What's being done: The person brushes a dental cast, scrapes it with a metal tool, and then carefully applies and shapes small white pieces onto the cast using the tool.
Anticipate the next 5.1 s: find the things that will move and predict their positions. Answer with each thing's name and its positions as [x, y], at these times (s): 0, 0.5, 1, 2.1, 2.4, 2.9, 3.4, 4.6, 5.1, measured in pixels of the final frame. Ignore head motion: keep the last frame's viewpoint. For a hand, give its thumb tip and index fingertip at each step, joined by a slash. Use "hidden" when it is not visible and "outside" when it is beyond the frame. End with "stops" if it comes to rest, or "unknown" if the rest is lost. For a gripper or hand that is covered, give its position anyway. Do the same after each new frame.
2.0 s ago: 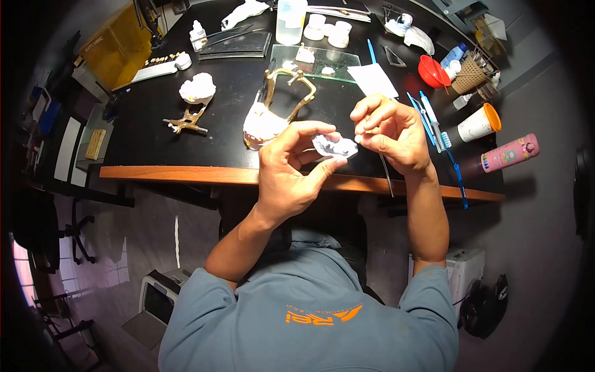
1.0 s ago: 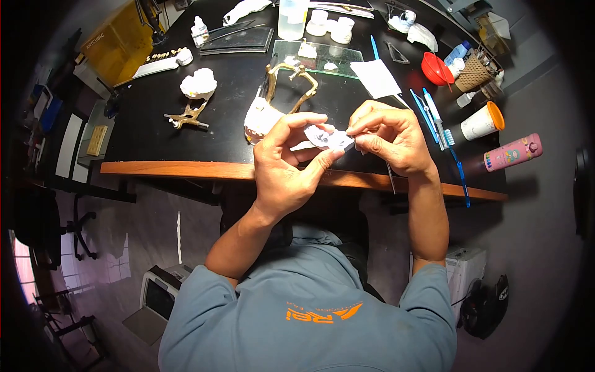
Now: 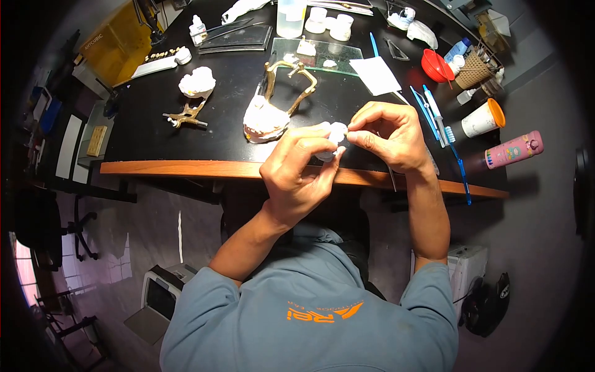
small white tooth piece: [346, 131] [341, 131] [343, 138] [346, 144] [345, 145] [347, 147] [345, 144] hidden hidden
left hand: [338, 151]/[331, 144] [336, 151]/[327, 139] [338, 155]/[328, 140] [339, 154]/[325, 123] [340, 158]/[326, 127] [340, 159]/[328, 130] [341, 158]/[329, 134] [337, 159]/[326, 143] [338, 161]/[325, 138]
right hand: [349, 136]/[349, 129] [344, 136]/[345, 128] [345, 143]/[347, 135] [352, 152]/[344, 136] [352, 155]/[348, 143] [352, 157]/[351, 145] [351, 153]/[344, 142] [346, 146]/[342, 134] [348, 151]/[342, 139]

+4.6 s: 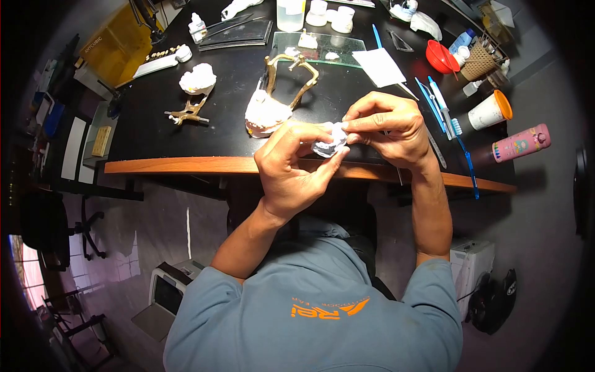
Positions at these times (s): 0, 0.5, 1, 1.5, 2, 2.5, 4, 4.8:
pale blue-white dental cast: [329, 139] [329, 142] [325, 140] [330, 144] [334, 146] [347, 150] [346, 141] [346, 148]
left hand: [341, 152]/[328, 136] [342, 154]/[328, 130] [340, 154]/[324, 127] [343, 159]/[328, 136] [343, 159]/[330, 152] [337, 143]/[332, 118] [345, 144]/[337, 117] [342, 145]/[339, 125]
right hand: [350, 139]/[345, 127] [352, 144]/[345, 132] [354, 149]/[349, 135] [357, 147]/[352, 135] [354, 145]/[347, 125] [362, 145]/[355, 127] [350, 136]/[352, 127] [351, 134]/[355, 132]

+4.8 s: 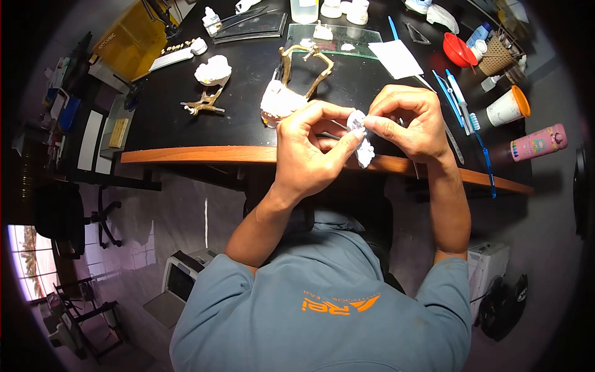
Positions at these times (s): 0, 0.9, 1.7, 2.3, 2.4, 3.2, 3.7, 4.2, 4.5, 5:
pale blue-white dental cast: [361, 139] [347, 145] [358, 135] [363, 137] [363, 137] [361, 138] [359, 136] [354, 116] [362, 117] [367, 118]
left hand: [357, 135]/[354, 115] [347, 128]/[354, 123] [358, 130]/[350, 113] [361, 135]/[351, 115] [361, 136]/[353, 117] [359, 133]/[353, 116] [357, 131]/[354, 109] [346, 118]/[328, 92] [348, 121]/[337, 96] [347, 122]/[345, 106]
right hand: [366, 125]/[370, 122] [369, 131]/[358, 123] [369, 116]/[368, 110] [369, 129]/[370, 120] [367, 130]/[369, 119] [368, 125]/[366, 118] [368, 126]/[369, 117] [352, 135]/[353, 99] [366, 126]/[359, 99] [371, 126]/[360, 101]

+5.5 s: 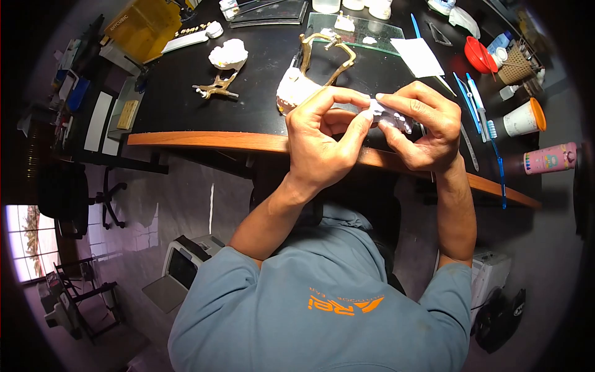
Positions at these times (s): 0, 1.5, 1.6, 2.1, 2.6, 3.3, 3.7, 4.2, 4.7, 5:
pale blue-white dental cast: [388, 116] [390, 117] [390, 122] [395, 97] [374, 44] [373, 48] [372, 51] [380, 58] [387, 58] [383, 62]
left hand: [367, 117]/[366, 101] [371, 115]/[370, 94] [373, 116]/[373, 96] [370, 111]/[376, 70] [354, 39]/[363, 27] [347, 44]/[355, 28] [351, 51]/[353, 30] [355, 67]/[358, 44] [364, 68]/[362, 44] [361, 71]/[360, 44]
right hand: [390, 123]/[382, 97] [387, 118]/[385, 100] [387, 126]/[387, 102] [393, 109]/[391, 86] [379, 50]/[373, 27] [376, 61]/[368, 34] [369, 64]/[367, 36] [377, 69]/[378, 50] [384, 71]/[382, 60] [380, 73]/[380, 53]

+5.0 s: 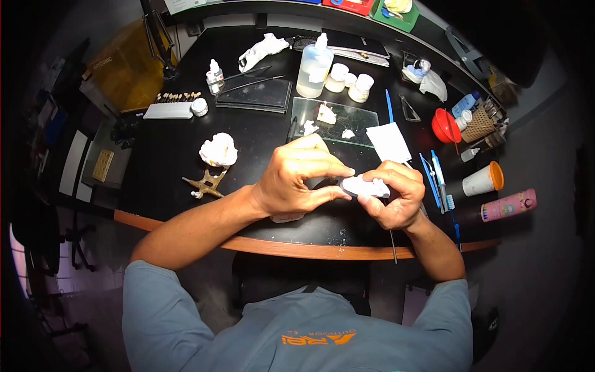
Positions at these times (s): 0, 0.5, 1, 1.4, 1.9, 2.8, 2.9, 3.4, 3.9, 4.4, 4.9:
pale blue-white dental cast: [365, 188] [363, 189] [357, 179] [357, 180] [357, 181] [365, 184] [364, 184] [360, 180] [355, 179] stops
left hand: [345, 196]/[349, 173] [345, 198]/[349, 168] [340, 183]/[351, 162] [340, 184]/[353, 164] [340, 183]/[352, 165] [342, 188]/[354, 159] [342, 188]/[353, 158] [340, 183]/[352, 157] [337, 183]/[351, 167] [342, 193]/[354, 164] [343, 192]/[348, 174]
right hand: [361, 195]/[363, 177] [361, 193]/[364, 175] [367, 190]/[357, 179] [368, 190]/[356, 183] [365, 189]/[356, 183] [354, 195]/[365, 169] [353, 195]/[364, 168] [355, 198]/[364, 168] [358, 190]/[362, 174] [362, 187]/[364, 169] [357, 188]/[374, 186]

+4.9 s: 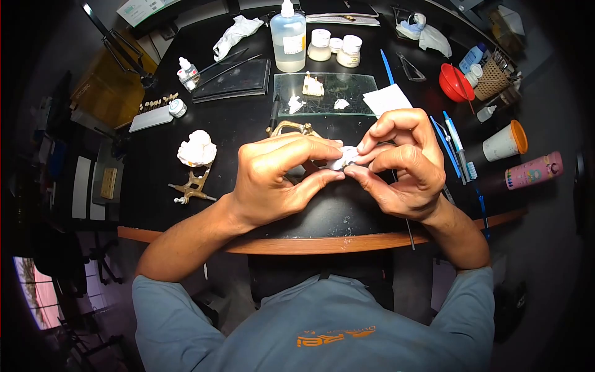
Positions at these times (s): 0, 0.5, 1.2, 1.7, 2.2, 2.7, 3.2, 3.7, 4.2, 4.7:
pale blue-white dental cast: [346, 158] [346, 159] [351, 161] [342, 166] [344, 172] [343, 167] [344, 165] [347, 173] [347, 182] [347, 182]
thin metal dental probe: [408, 226] [408, 226] [408, 226] [408, 226] [408, 226] [408, 226] [405, 210] [449, 218] [417, 219] [415, 217]
left hand: [334, 176]/[336, 153] [336, 175]/[341, 156] [332, 172]/[348, 158] [337, 174]/[341, 149] [337, 179]/[339, 151] [335, 175]/[335, 152] [331, 173]/[325, 148] [335, 178]/[334, 152] [340, 178]/[338, 154] [340, 178]/[338, 155]
right hand: [351, 168]/[370, 164] [349, 167]/[365, 165] [351, 173]/[358, 165] [351, 169]/[355, 159] [355, 167]/[353, 162] [421, 158]/[417, 154] [408, 206]/[402, 205] [403, 206]/[414, 199] [379, 214]/[397, 212] [381, 209]/[393, 211]

